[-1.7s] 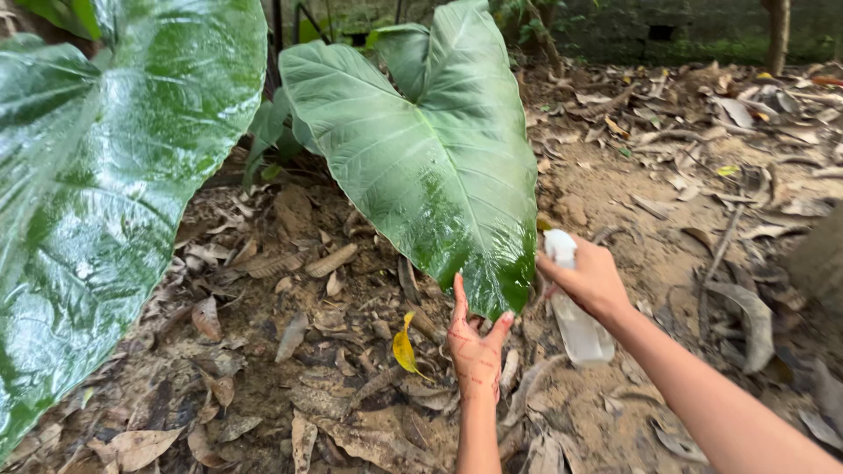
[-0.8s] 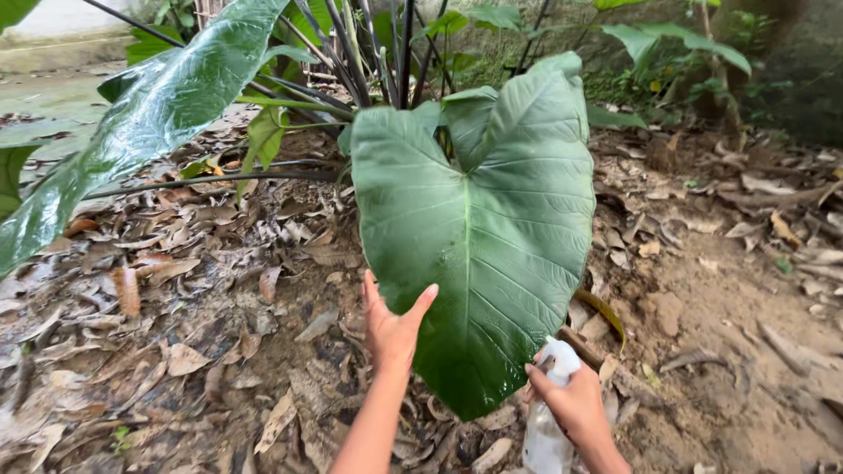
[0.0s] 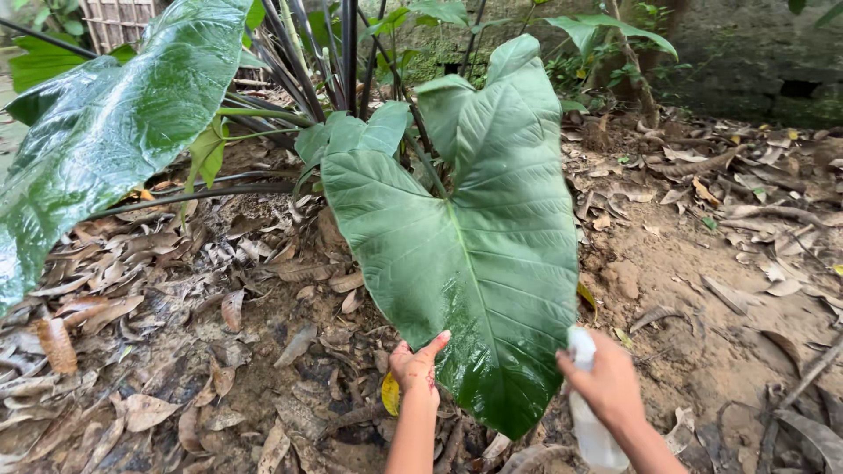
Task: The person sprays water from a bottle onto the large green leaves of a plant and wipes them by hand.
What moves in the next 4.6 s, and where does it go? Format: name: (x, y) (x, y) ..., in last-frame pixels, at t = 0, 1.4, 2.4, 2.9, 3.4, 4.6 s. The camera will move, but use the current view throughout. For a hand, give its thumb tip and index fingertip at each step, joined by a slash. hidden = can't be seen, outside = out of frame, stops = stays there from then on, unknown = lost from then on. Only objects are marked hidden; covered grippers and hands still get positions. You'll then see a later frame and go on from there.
clear spray bottle with white trigger: (591, 406) (510, 369) (493, 374) (497, 382) (494, 385) (497, 392)
large heart-shaped green leaf: (464, 244) (467, 235) (468, 233) (464, 231) stops
left hand: (446, 338)/(422, 335) (446, 343)/(387, 309) (446, 342)/(395, 305) (444, 342)/(399, 305) (444, 341)/(395, 304) (440, 335)/(387, 301)
right hand: (560, 353)/(573, 344) (468, 315)/(485, 320) (447, 330)/(466, 335) (447, 337)/(466, 341) (445, 343)/(462, 345) (442, 355)/(459, 363)

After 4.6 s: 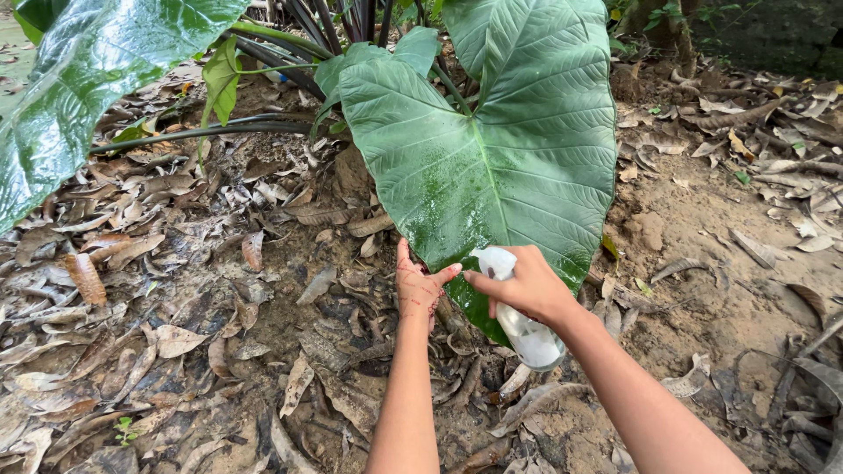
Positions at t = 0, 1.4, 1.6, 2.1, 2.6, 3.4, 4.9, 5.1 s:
clear spray bottle with white trigger: (522, 313) (526, 306) (523, 302) (528, 315) (542, 320) (563, 317) (586, 328) (577, 323)
large heart-shaped green leaf: (487, 158) (484, 159) (484, 160) (484, 159) (484, 161) (469, 162) (499, 152) (509, 125)
left hand: (458, 268)/(404, 237) (457, 271)/(406, 236) (457, 271)/(404, 237) (457, 270)/(402, 238) (457, 270)/(403, 235) (419, 267)/(413, 220) (494, 269)/(494, 238) (510, 260)/(500, 227)
right hand: (468, 278)/(484, 287) (479, 267)/(497, 273) (478, 264)/(494, 269) (477, 278)/(495, 285) (491, 286)/(504, 290) (530, 266)/(548, 272) (559, 275)/(571, 278) (557, 273)/(567, 269)

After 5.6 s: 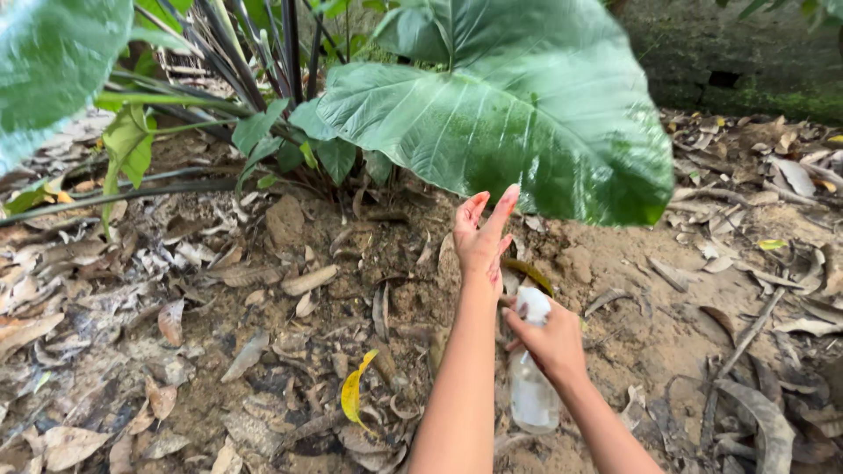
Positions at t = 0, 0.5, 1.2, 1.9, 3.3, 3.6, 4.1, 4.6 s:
clear spray bottle with white trigger: (532, 365) (568, 327) (459, 304) (497, 323) (509, 340) (513, 347) (521, 358) (520, 374)
large heart-shaped green leaf: (507, 105) (491, 128) (454, 189) (448, 197) (427, 201) stops
left hand: (506, 201)/(486, 199) (509, 215)/(428, 223) (415, 301)/(437, 286) (443, 330)/(429, 298) (410, 330)/(399, 294) stops
right hand: (508, 315)/(511, 305) (551, 269)/(553, 271) (443, 234)/(459, 242) (480, 300)/(484, 266) (475, 305)/(488, 299) (481, 315)/(487, 302) (488, 323)/(496, 311) (487, 343)/(496, 327)

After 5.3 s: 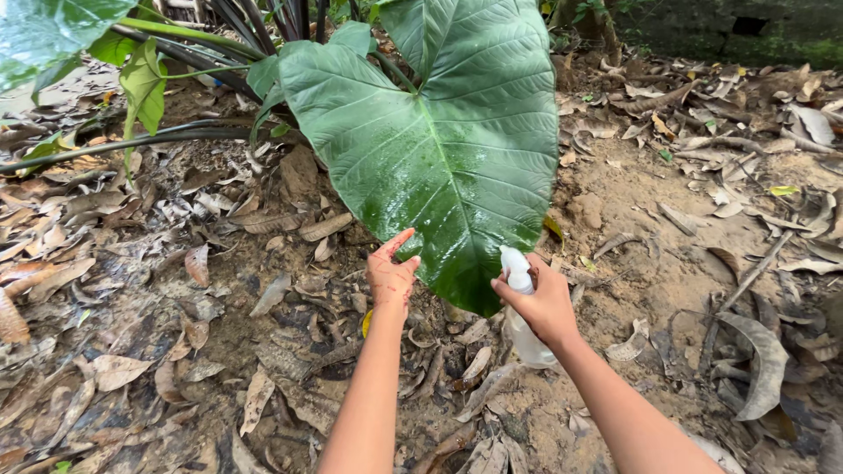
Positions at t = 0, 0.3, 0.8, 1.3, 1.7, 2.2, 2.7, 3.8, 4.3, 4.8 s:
clear spray bottle with white trigger: (526, 312) (537, 319) (547, 329) (538, 316) (547, 302) (551, 306) (574, 310) (555, 300) (566, 313) (564, 318)
right hand: (498, 282)/(508, 275) (510, 291)/(519, 280) (517, 307)/(521, 290) (510, 288)/(518, 279) (525, 275)/(533, 267) (528, 277)/(535, 265) (557, 276)/(564, 271) (535, 271)/(539, 262) (548, 286)/(553, 271) (536, 285)/(547, 275)

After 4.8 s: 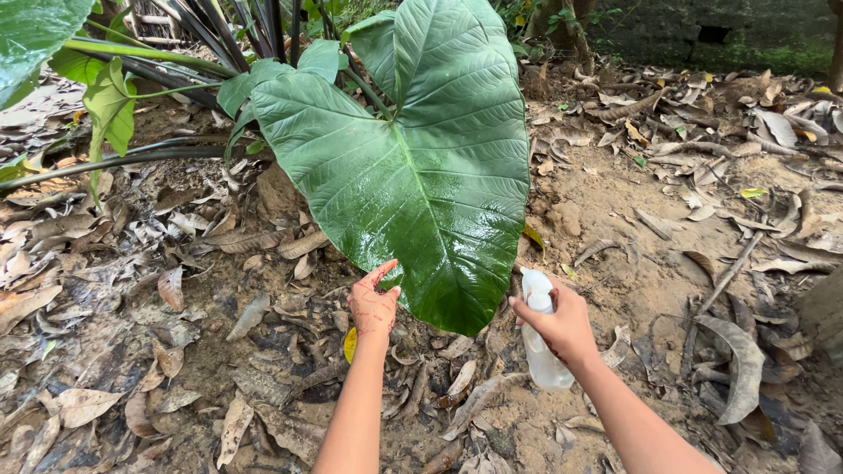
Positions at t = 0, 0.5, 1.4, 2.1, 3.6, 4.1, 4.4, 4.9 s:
clear spray bottle with white trigger: (543, 332) (537, 329) (519, 334) (534, 369) (450, 333) (454, 330) (459, 334) (449, 322)
large heart-shaped green leaf: (408, 161) (405, 152) (412, 171) (415, 211) (406, 229) stops
left hand: (397, 291)/(391, 260) (373, 288)/(350, 232) (394, 307)/(429, 257) (377, 265)/(331, 277) (378, 315)/(329, 281) (376, 312)/(328, 275) (376, 313)/(327, 275) (376, 312)/(318, 273)
right hand: (514, 300)/(525, 288) (506, 297)/(514, 280) (489, 305)/(498, 294) (493, 354)/(492, 338) (407, 311)/(416, 301) (413, 309)/(419, 296) (419, 313)/(423, 297) (412, 302)/(415, 286)

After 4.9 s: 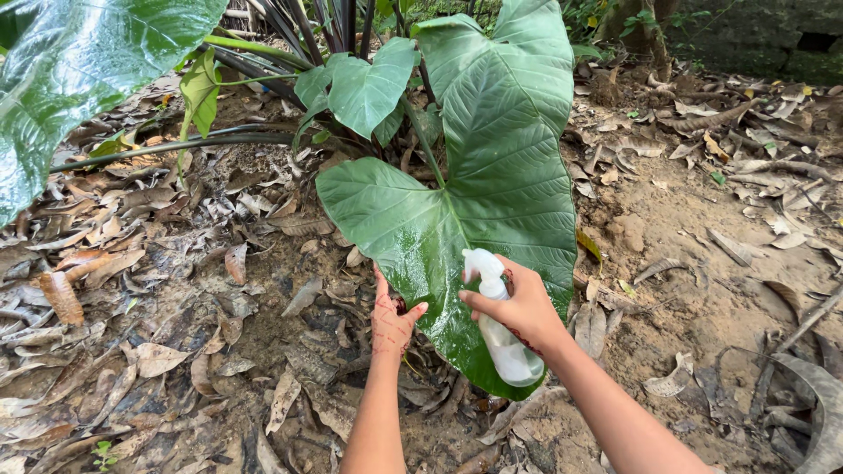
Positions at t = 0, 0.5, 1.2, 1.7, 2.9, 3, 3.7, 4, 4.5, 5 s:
clear spray bottle with white trigger: (502, 323) (495, 316) (490, 319) (477, 318) (481, 298) (479, 286) (447, 288) (416, 299) (420, 273) (450, 234)
large heart-shaped green leaf: (461, 226) (460, 230) (460, 230) (464, 232) (476, 195) (480, 192) (478, 203) (461, 219) (479, 199) (474, 221)
left hand: (425, 306)/(373, 262) (424, 312)/(383, 265) (423, 313)/(387, 270) (432, 311)/(393, 267) (431, 278)/(425, 256) (442, 271)/(433, 254) (459, 313)/(440, 277) (426, 325)/(416, 292) (436, 292)/(418, 262) (473, 254)/(447, 229)
right hand: (466, 298)/(470, 283) (461, 287)/(470, 279) (456, 295)/(461, 282) (450, 292)/(453, 275) (454, 269)/(469, 254) (453, 255)/(472, 240) (450, 239)/(492, 208) (544, 234)/(604, 223) (543, 233)/(546, 234) (534, 259)/(532, 260)

